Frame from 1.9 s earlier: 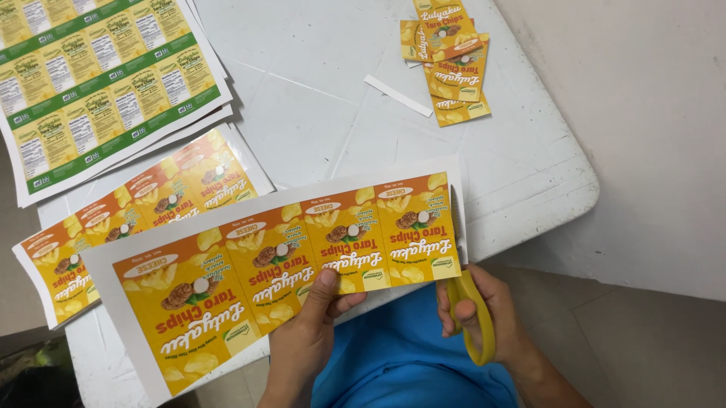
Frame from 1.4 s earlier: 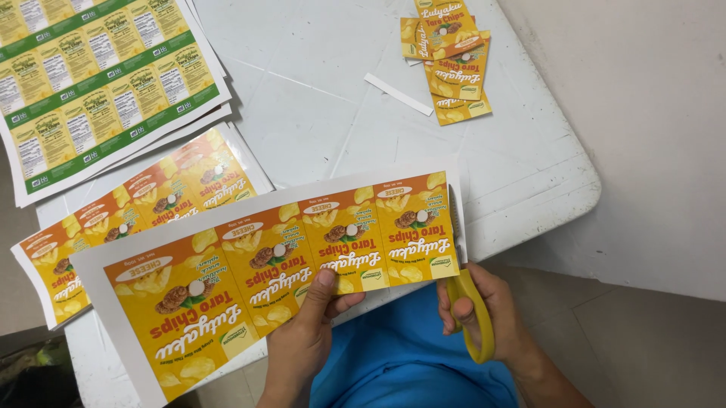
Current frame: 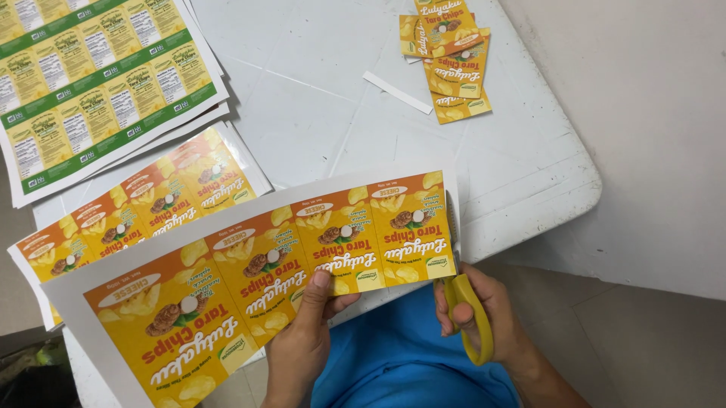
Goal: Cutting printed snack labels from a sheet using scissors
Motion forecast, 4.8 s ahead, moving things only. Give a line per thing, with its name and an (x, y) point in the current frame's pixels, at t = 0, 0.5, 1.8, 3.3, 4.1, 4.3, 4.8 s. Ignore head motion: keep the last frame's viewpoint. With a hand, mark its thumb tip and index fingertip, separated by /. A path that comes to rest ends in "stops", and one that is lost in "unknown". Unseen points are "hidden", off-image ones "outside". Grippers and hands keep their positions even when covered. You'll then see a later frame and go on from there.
strip of four yellow taro chips labels: (281, 270) (280, 270) (280, 269) (288, 282) (288, 274) (275, 264) (307, 253)
yellow-handled scissors: (459, 278) (457, 277) (457, 277) (463, 276) (455, 257) (459, 240) (491, 219)
left hand: (322, 273)/(308, 254) (322, 273)/(307, 256) (322, 273)/(307, 255) (327, 289)/(314, 266) (323, 284)/(312, 263) (308, 278)/(302, 260) (329, 281)/(320, 253)
right hand: (466, 314)/(435, 294) (464, 313)/(432, 290) (459, 314)/(436, 293) (461, 314)/(429, 280) (455, 293)/(428, 272) (459, 264)/(435, 250) (451, 257)/(458, 225)

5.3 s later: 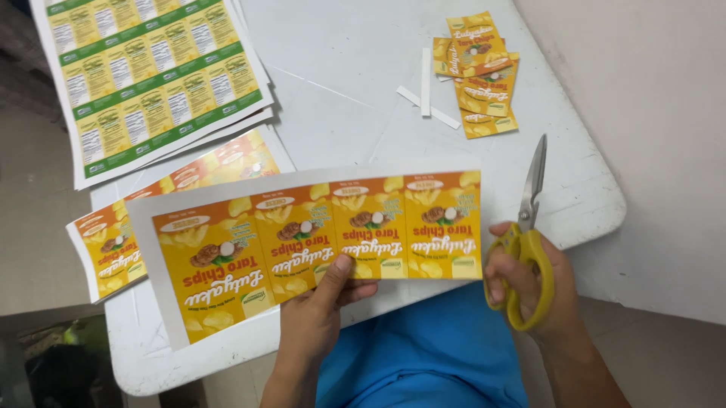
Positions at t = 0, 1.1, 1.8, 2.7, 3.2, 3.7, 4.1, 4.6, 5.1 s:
strip of four yellow taro chips labels: (329, 237) (400, 239) (338, 124) (354, 146) stops
yellow-handled scissors: (524, 232) (493, 250) (455, 323) (450, 308) stops
left hand: (344, 258)/(337, 239) (370, 251)/(368, 240) (339, 195)/(310, 157) (355, 206)/(326, 171) stops
right hand: (499, 258)/(489, 237) (460, 276)/(464, 247) (471, 353)/(429, 310) (464, 343)/(422, 296) (465, 341)/(422, 295) (463, 341)/(420, 295) (463, 342)/(421, 295) (460, 342)/(421, 297) (459, 346)/(424, 301)

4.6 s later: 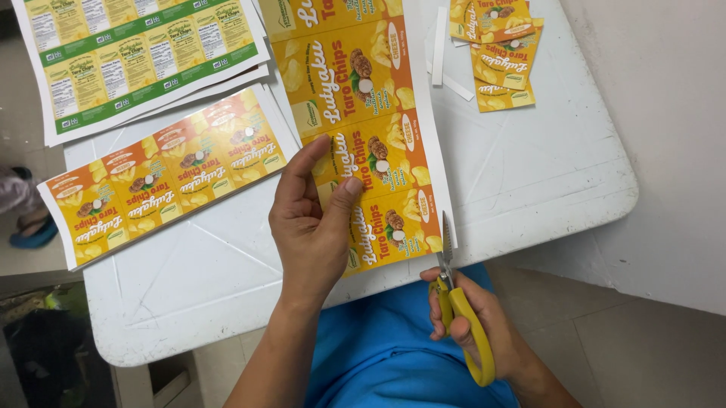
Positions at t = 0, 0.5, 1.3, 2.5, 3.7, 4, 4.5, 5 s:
strip of four yellow taro chips labels: (362, 116) (363, 115) (362, 117) (370, 138) (383, 150) (385, 150) (390, 158) (386, 167)
yellow-handled scissors: (449, 288) (452, 290) (451, 291) (456, 294) (463, 291) (463, 290) (466, 291) (470, 290)
left hand: (354, 181)/(324, 143) (356, 182)/(326, 143) (356, 181)/(324, 142) (369, 203)/(341, 164) (379, 216)/(355, 177) (381, 216)/(356, 176) (366, 180)/(353, 146) (374, 181)/(379, 170)
right hand: (463, 326)/(422, 278) (461, 331)/(423, 282) (454, 333)/(426, 285) (464, 333)/(427, 290) (465, 332)/(446, 323) (464, 331)/(444, 317) (451, 325)/(441, 305) (472, 329)/(448, 315)

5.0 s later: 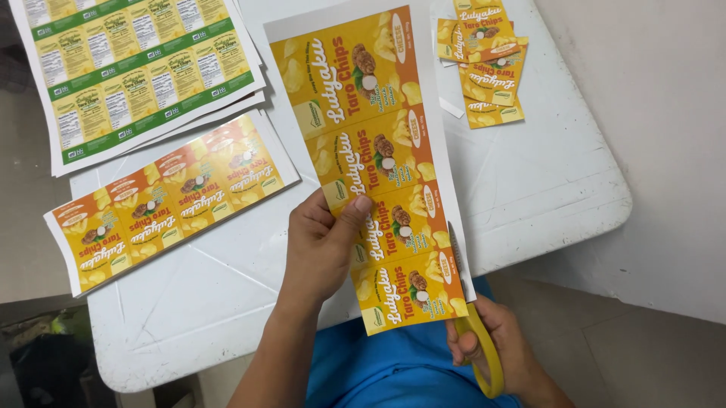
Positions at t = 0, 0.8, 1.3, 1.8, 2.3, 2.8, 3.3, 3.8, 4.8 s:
strip of four yellow taro chips labels: (379, 186) (383, 187) (389, 198) (387, 201) (386, 204) (398, 219) (398, 219) (396, 219) (403, 237)
left hand: (368, 201)/(373, 189) (368, 204)/(374, 192) (374, 214)/(379, 202) (373, 217)/(378, 205) (372, 218)/(377, 207) (381, 227)/(385, 217) (383, 229)/(386, 218) (387, 239)/(386, 218) (382, 225)/(388, 212)
right hand: (472, 345)/(449, 330) (460, 345)/(445, 328) (464, 342)/(435, 308) (460, 343)/(438, 309) (454, 346)/(438, 313) (449, 346)/(442, 313) (448, 340)/(441, 316) (449, 344)/(441, 318) (445, 343)/(433, 299)

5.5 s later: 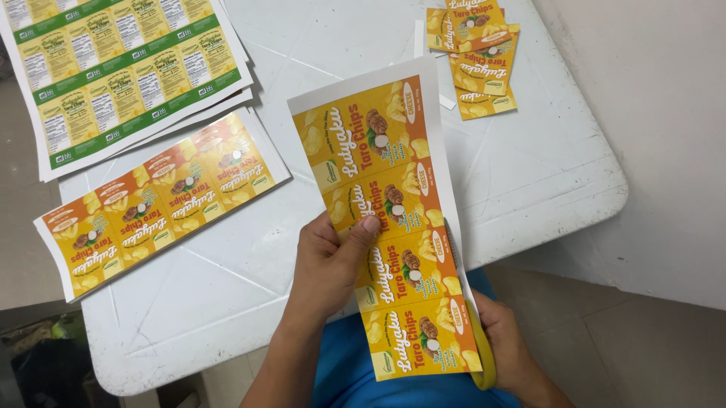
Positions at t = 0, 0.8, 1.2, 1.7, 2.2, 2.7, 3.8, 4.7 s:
strip of four yellow taro chips labels: (396, 232) (404, 254) (404, 254) (404, 255) (405, 256) (411, 274) (416, 284) (419, 289)
left hand: (375, 221)/(382, 207) (386, 239)/(395, 227) (386, 239)/(395, 227) (386, 242)/(396, 229) (380, 216)/(387, 204) (389, 233)/(397, 222) (392, 238)/(401, 228) (395, 244)/(405, 235)
right hand: (440, 344)/(429, 295) (439, 338)/(429, 295) (442, 330)/(430, 297) (444, 330)/(432, 296) (443, 338)/(437, 305) (445, 340)/(439, 306) (445, 330)/(435, 297) (444, 330)/(437, 299)

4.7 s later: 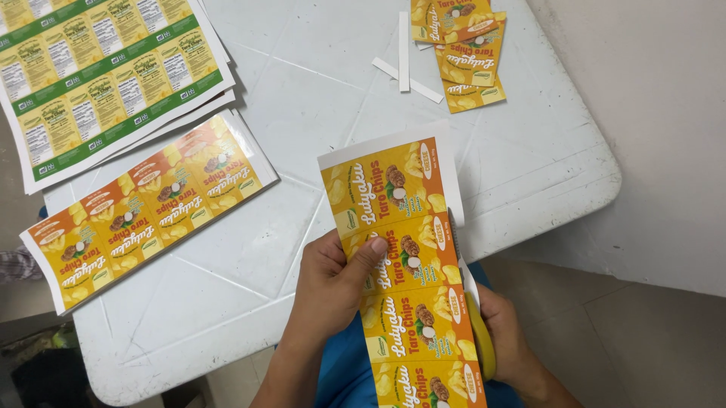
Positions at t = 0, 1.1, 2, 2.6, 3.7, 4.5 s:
strip of four yellow taro chips labels: (410, 288) (415, 304) (418, 312) (420, 313) (426, 322) (427, 327)
yellow-handled scissors: (466, 290) (469, 290) (470, 287) (472, 285) (476, 274) (477, 266)
left hand: (384, 243)/(394, 233) (391, 257)/(402, 248) (387, 240)/(398, 237) (387, 242)/(399, 237) (393, 248)/(404, 245) (394, 252)/(407, 249)
right hand: (438, 327)/(431, 296) (440, 325)/(435, 295) (448, 320)/(435, 289) (441, 326)/(437, 293) (444, 319)/(440, 280) (443, 318)/(437, 271)

